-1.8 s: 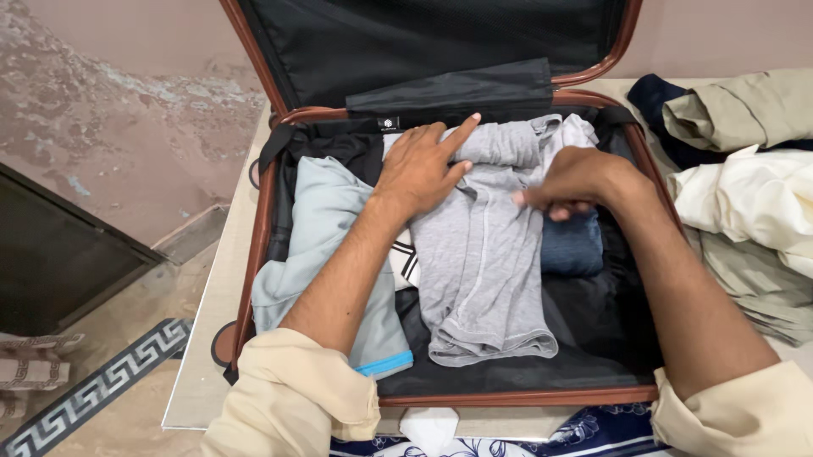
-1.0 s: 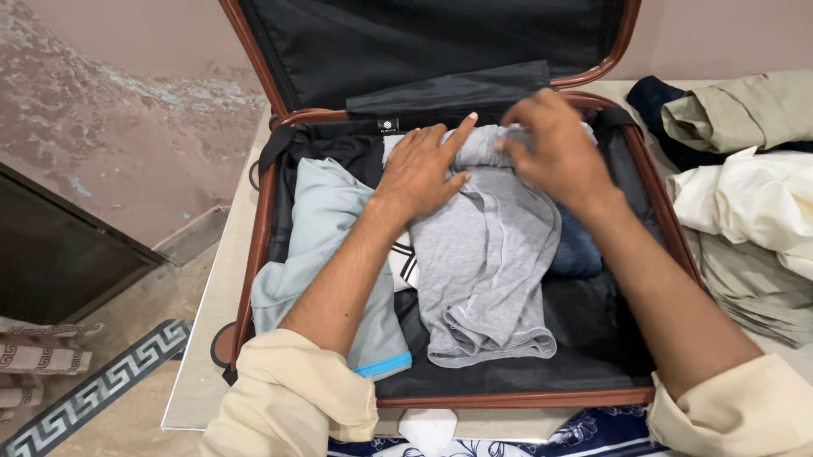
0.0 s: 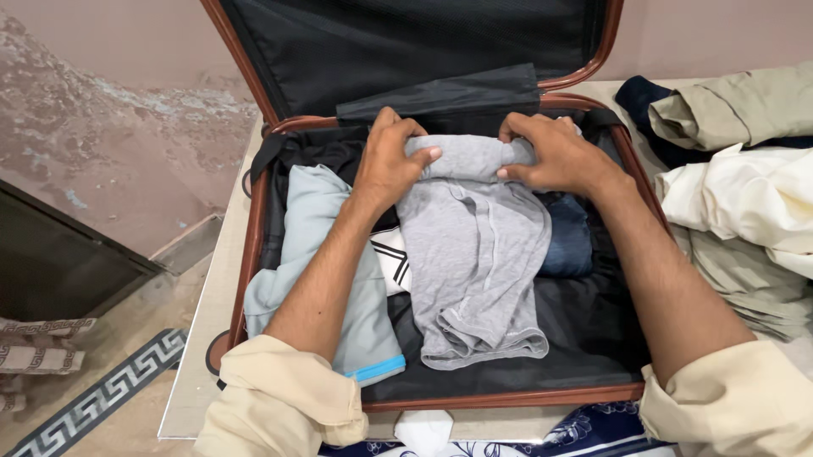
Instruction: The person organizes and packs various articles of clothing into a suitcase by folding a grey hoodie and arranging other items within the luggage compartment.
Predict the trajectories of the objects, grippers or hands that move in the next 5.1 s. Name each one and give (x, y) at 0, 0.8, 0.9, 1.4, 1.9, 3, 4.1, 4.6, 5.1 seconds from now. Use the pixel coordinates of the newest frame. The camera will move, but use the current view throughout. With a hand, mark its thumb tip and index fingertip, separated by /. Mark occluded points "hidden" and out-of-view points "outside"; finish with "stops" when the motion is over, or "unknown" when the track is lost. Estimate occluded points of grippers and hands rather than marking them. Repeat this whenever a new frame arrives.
heather grey garment: (475, 241) (476, 235) (477, 233) (477, 233) (477, 231) (476, 217) stops
left hand: (440, 152)/(426, 142) (436, 150)/(417, 122) (441, 157)/(418, 124) (433, 144)/(418, 122) (431, 161)/(411, 102) (418, 140)/(421, 111) (410, 142)/(427, 122) (399, 146)/(427, 127) (394, 150)/(424, 132)
right hand: (501, 178)/(505, 142) (504, 151)/(517, 130) (509, 144)/(523, 122) (509, 155)/(519, 125) (516, 171)/(506, 126) (514, 162)/(510, 122) (530, 145)/(514, 116) (548, 152)/(511, 124) (544, 163)/(508, 130)

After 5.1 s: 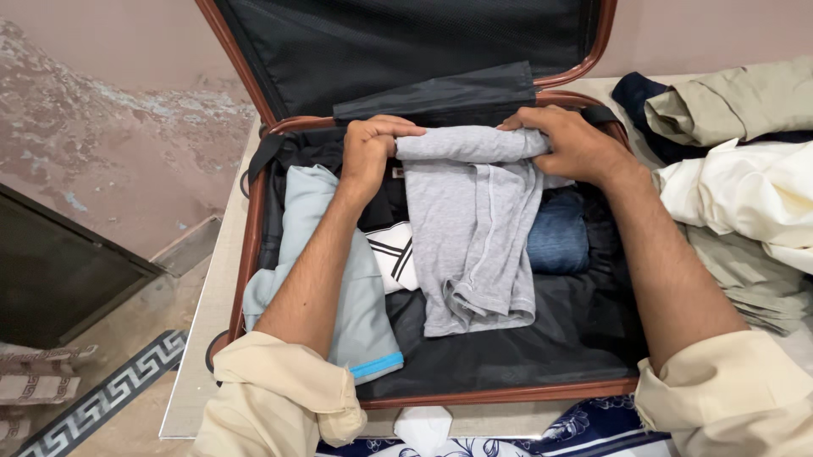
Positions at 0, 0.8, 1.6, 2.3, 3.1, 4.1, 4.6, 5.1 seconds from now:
left hand: (389, 151)/(419, 132) (425, 152)/(421, 143) (423, 155)/(417, 149) (418, 157)/(413, 149) (421, 164)/(415, 155) (426, 146)/(414, 129) (434, 162)/(417, 131) (420, 171)/(424, 133)
right hand: (539, 161)/(502, 128) (509, 158)/(504, 138) (508, 155)/(534, 140) (530, 123)/(550, 119) (505, 151)/(530, 141) (511, 132)/(533, 114) (488, 151)/(489, 113) (499, 179)/(488, 124)

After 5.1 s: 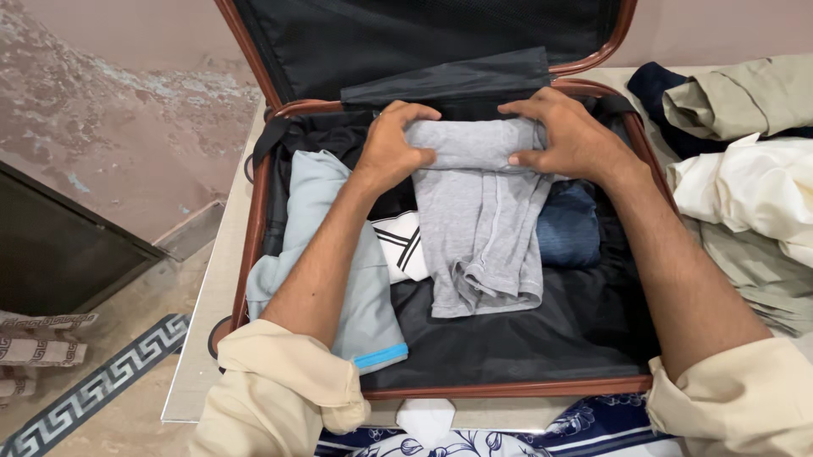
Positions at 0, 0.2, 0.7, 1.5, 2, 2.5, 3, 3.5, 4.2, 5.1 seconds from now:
heather grey garment: (480, 206) (479, 205) (479, 196) (480, 185) (481, 187) (480, 190) (481, 194) (480, 189) (481, 180) (481, 191)
left hand: (430, 157)/(436, 117) (427, 155)/(429, 117) (436, 142)/(436, 115) (431, 144)/(436, 111) (424, 151)/(438, 120) (430, 168)/(454, 123) (439, 139)/(440, 152) (412, 136)/(446, 120) (422, 146)/(439, 104) (416, 158)/(451, 138)
right hand: (513, 166)/(503, 108) (512, 167)/(502, 118) (517, 155)/(516, 118) (522, 141)/(517, 106) (529, 150)/(516, 107) (526, 159)/(501, 114) (515, 168)/(504, 123) (522, 149)/(513, 118) (522, 140)/(511, 97) (519, 169)/(506, 132)

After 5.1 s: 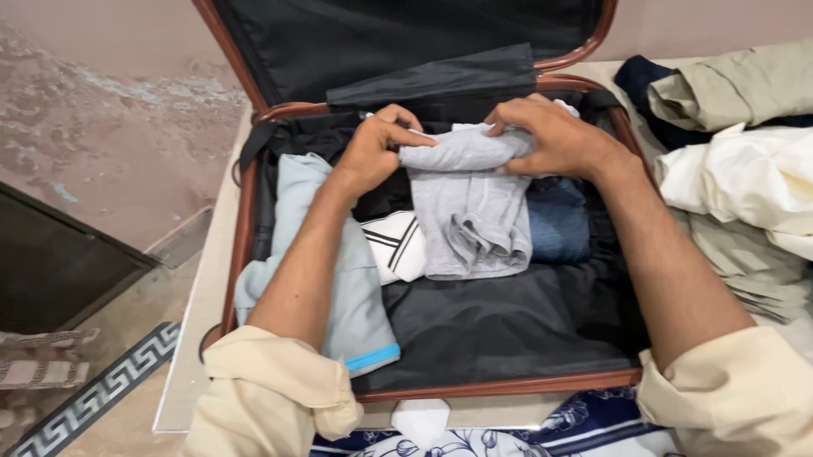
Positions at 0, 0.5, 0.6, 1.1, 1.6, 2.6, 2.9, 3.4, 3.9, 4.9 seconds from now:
heather grey garment: (469, 192) (469, 193) (468, 193) (469, 194) (470, 194) (473, 193) (473, 195) (474, 194) (473, 181) (470, 175)
left hand: (403, 161)/(437, 140) (412, 132)/(421, 139) (428, 151)/(424, 157) (433, 163)/(429, 157) (435, 166)/(430, 158) (437, 172)/(436, 152) (438, 171)/(438, 136) (440, 192)/(432, 140) (437, 173)/(441, 136) (430, 155)/(442, 131)
right hand: (505, 169)/(491, 132) (487, 142)/(493, 136) (485, 148)/(490, 136) (482, 174)/(483, 132) (484, 178)/(487, 120) (519, 106)/(531, 117) (468, 151)/(479, 128) (475, 185)/(481, 141) (481, 193)/(481, 141) (483, 188)/(469, 135)

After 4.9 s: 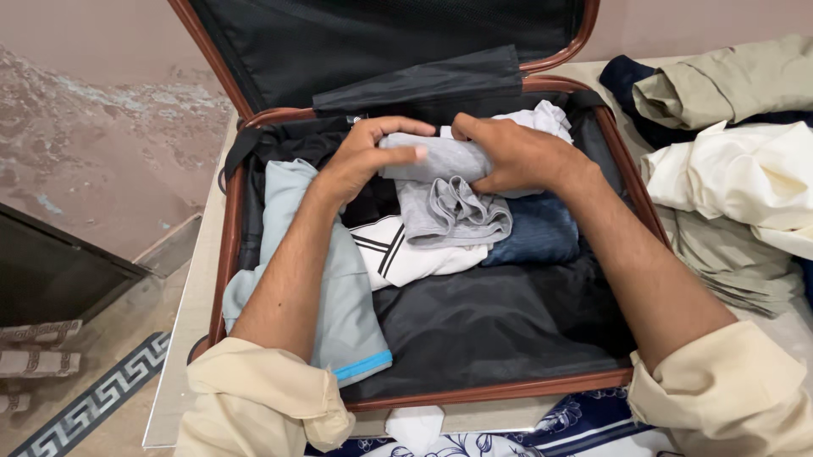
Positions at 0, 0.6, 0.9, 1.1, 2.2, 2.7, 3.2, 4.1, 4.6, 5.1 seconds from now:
heather grey garment: (460, 178) (462, 188) (465, 192) (466, 193) (467, 198) (471, 193) (468, 180) stops
left hand: (419, 158)/(431, 134) (420, 165)/(429, 154) (415, 161)/(427, 159) (421, 174)/(428, 162) (423, 205)/(441, 171) (427, 197)/(445, 161) (437, 187)/(439, 162) (437, 204)/(443, 173) (431, 200)/(443, 161) (431, 203)/(440, 168)
right hand: (474, 191)/(459, 138) (472, 203)/(456, 159) (454, 181)/(456, 159) (454, 172)/(460, 162) (455, 210)/(459, 181) (458, 211)/(456, 171) (466, 206)/(457, 156) (475, 214)/(461, 164) (473, 209)/(461, 157) (468, 216)/(463, 163)

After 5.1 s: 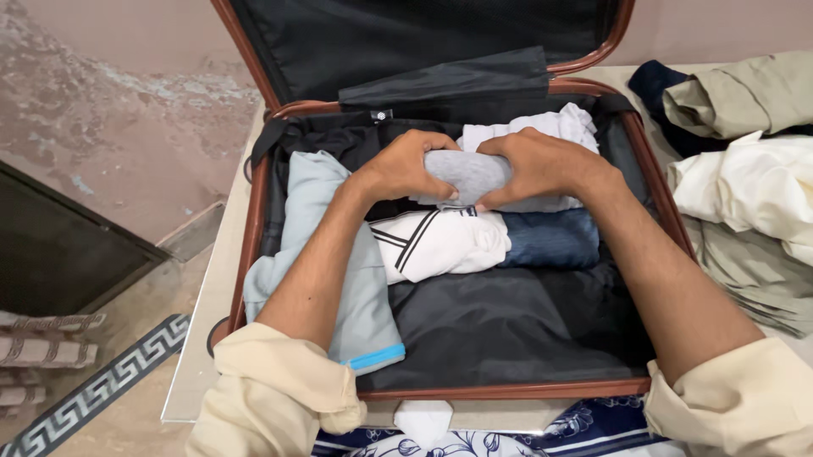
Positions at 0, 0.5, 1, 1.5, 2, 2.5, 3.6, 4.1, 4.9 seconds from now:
heather grey garment: (490, 180) (491, 175) (496, 173) (493, 172) (490, 170) (492, 171) (531, 176) (587, 294) (576, 292)
pale blue-grey garment with bright blue trim: (323, 260) (323, 260) (323, 260) (324, 257) (301, 240) (401, 314) (395, 309) (374, 314) (369, 295)
left hand: (450, 198)/(461, 163) (456, 183)/(459, 145) (393, 164)/(356, 176) (370, 276)/(311, 211) (270, 226)/(280, 197) (334, 363)/(403, 311) (339, 362)/(383, 289) (450, 317)/(455, 268) (519, 318)/(539, 272)
right hand: (487, 213)/(484, 160) (488, 205)/(484, 159) (488, 199)/(489, 152) (486, 201)/(485, 154) (487, 198)/(485, 152) (489, 199)/(487, 155) (517, 192)/(505, 149) (585, 315)/(550, 291) (595, 303)/(570, 243)

